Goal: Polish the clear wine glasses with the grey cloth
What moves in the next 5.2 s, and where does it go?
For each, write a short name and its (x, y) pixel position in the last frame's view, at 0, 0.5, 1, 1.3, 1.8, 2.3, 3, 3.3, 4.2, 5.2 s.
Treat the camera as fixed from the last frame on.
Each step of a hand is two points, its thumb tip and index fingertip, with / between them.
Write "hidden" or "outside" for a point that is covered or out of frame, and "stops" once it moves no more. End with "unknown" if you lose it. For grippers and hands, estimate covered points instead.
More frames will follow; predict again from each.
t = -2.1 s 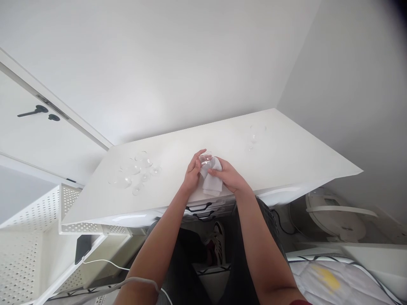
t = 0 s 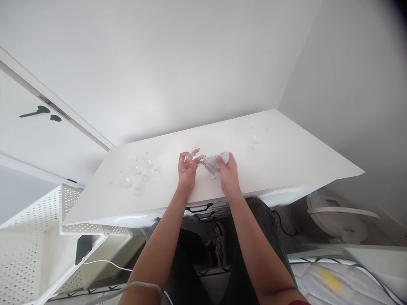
grey cloth: (218, 163) (222, 163) (227, 158) (218, 161) (222, 164) (205, 178) (228, 168) (236, 168) (236, 165) (220, 168)
clear wine glass: (195, 159) (202, 160) (201, 158) (195, 159) (198, 160) (198, 159) (235, 144) (242, 142) (244, 139) (244, 137)
left hand: (195, 160)/(190, 156) (209, 168)/(200, 163) (201, 163)/(196, 150) (191, 158)/(192, 151) (194, 159)/(194, 149) (205, 162)/(195, 149) (201, 158)/(200, 153) (199, 158)/(201, 155) (198, 157)/(200, 157) (151, 169)/(151, 167)
right hand: (219, 154)/(220, 156) (220, 160)/(221, 159) (225, 152)/(226, 153) (213, 160)/(211, 158) (221, 152)/(218, 162) (205, 183)/(202, 177) (224, 171)/(228, 162) (230, 168)/(234, 159) (232, 165)/(237, 156) (216, 160)/(213, 164)

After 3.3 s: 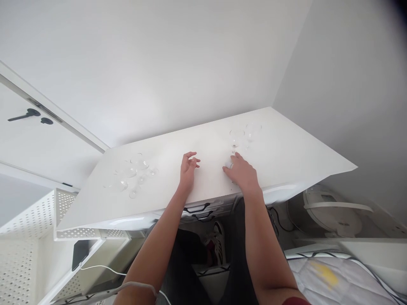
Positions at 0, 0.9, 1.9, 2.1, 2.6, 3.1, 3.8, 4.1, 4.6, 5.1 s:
grey cloth: (231, 167) (231, 165) (215, 168) (208, 169) (210, 167) (214, 159) (211, 164) (201, 159) (206, 160) (193, 168)
clear wine glass: (141, 164) (141, 164) (141, 164) (140, 163) (171, 158) (191, 164) (191, 166) (185, 164) stops
left hand: (194, 158)/(196, 155) (193, 158)/(195, 158) (146, 171)/(146, 169) (147, 168)/(145, 164) (164, 158)/(167, 154) (192, 164)/(190, 156) (192, 164)/(189, 156) (184, 162)/(183, 154) (184, 164)/(184, 155) (185, 167)/(189, 157)
right hand: (226, 167)/(230, 158) (227, 164)/(232, 155) (211, 160)/(208, 165) (212, 161)/(213, 163) (216, 158)/(218, 157) (222, 153)/(229, 155) (215, 153)/(217, 163) (203, 173)/(196, 163) (205, 167)/(206, 159) (196, 178)/(191, 156)

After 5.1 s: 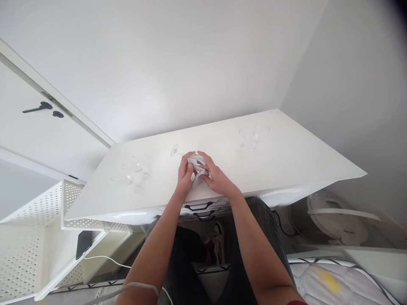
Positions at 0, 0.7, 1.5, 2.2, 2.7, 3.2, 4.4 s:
grey cloth: (198, 166) (193, 168) (194, 166) (203, 163) (203, 161) (198, 172) (209, 162)
clear wine glass: (191, 161) (187, 162) (188, 161) (194, 160) (195, 160) (192, 165) (204, 165)
left hand: (191, 164)/(195, 155) (186, 160)/(192, 156) (185, 159)/(191, 154) (192, 162)/(198, 155) (195, 162)/(197, 154) (190, 159)/(191, 159) (198, 162)/(201, 155)
right hand: (201, 175)/(197, 154) (194, 173)/(189, 153) (195, 168)/(193, 153) (205, 161)/(202, 151) (204, 161)/(205, 150) (201, 175)/(189, 163) (212, 162)/(209, 151)

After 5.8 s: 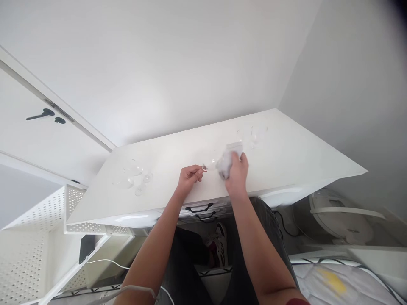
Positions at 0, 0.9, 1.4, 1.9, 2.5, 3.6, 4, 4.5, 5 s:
grey cloth: (228, 158) (214, 164) (217, 170) (219, 173) (215, 171) (219, 168) (209, 163) (202, 166) (195, 177)
clear wine glass: (212, 167) (212, 172) (212, 172) (213, 173) (211, 172) (213, 170) (207, 167) (203, 163) (191, 165)
left hand: (203, 170)/(205, 172) (206, 175)/(208, 183) (207, 174)/(208, 177) (207, 176)/(207, 181) (207, 174)/(206, 180) (206, 174)/(207, 179) (204, 171)/(203, 175) (195, 168)/(195, 159) (186, 159)/(188, 155)
right hand: (236, 149)/(235, 156) (220, 153)/(205, 157) (224, 166)/(219, 177) (218, 179)/(214, 169) (214, 174)/(212, 164) (218, 175)/(216, 168) (207, 165)/(213, 150) (199, 164)/(201, 162) (194, 178)/(193, 171)

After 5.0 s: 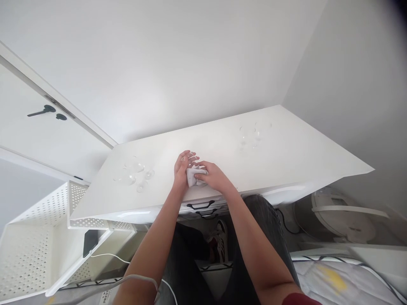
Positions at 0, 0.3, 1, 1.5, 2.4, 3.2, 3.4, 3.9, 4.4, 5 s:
grey cloth: (195, 175) (198, 170) (196, 173) (192, 176) (212, 162) (202, 178) (218, 176) (262, 168) (262, 168) (239, 168)
clear wine glass: (191, 163) (188, 160) (184, 160) (184, 161) (185, 159) (196, 157) (216, 155) (275, 139) (272, 140) (272, 140)
left hand: (186, 156)/(189, 153) (185, 156)/(187, 151) (177, 156)/(182, 150) (177, 156)/(181, 150) (186, 160)/(178, 150) (190, 159)/(186, 147) (186, 155)/(191, 153) (201, 160)/(190, 172) stops
right hand: (194, 175)/(193, 168) (202, 165)/(198, 169) (202, 167)/(199, 172) (198, 162)/(200, 171) (212, 165)/(213, 161) (206, 183)/(200, 176) (223, 183)/(215, 174) (264, 172)/(263, 157) (264, 173)/(262, 158) (242, 171)/(237, 161)

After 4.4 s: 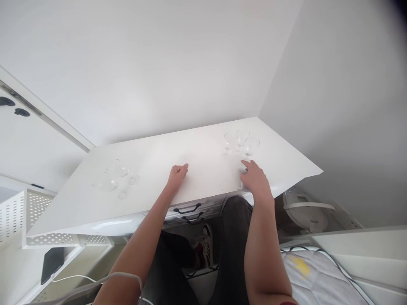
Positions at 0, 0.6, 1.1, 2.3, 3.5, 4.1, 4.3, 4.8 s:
grey cloth: (244, 171) (223, 172) (220, 168) (218, 173) (180, 145) stops
clear wine glass: (121, 169) (121, 169) (121, 169) (164, 170) (177, 142) stops
left hand: (189, 164)/(178, 176) (188, 164)/(178, 177) (156, 174)/(162, 186) (148, 170)/(161, 168) (176, 143)/(174, 136) stops
right hand: (245, 176)/(243, 163) (226, 175)/(222, 165) (219, 164)/(221, 158) (223, 168)/(224, 164) (179, 154)/(180, 137) (183, 150)/(183, 133) (184, 150)/(181, 134) (186, 151)/(182, 134)

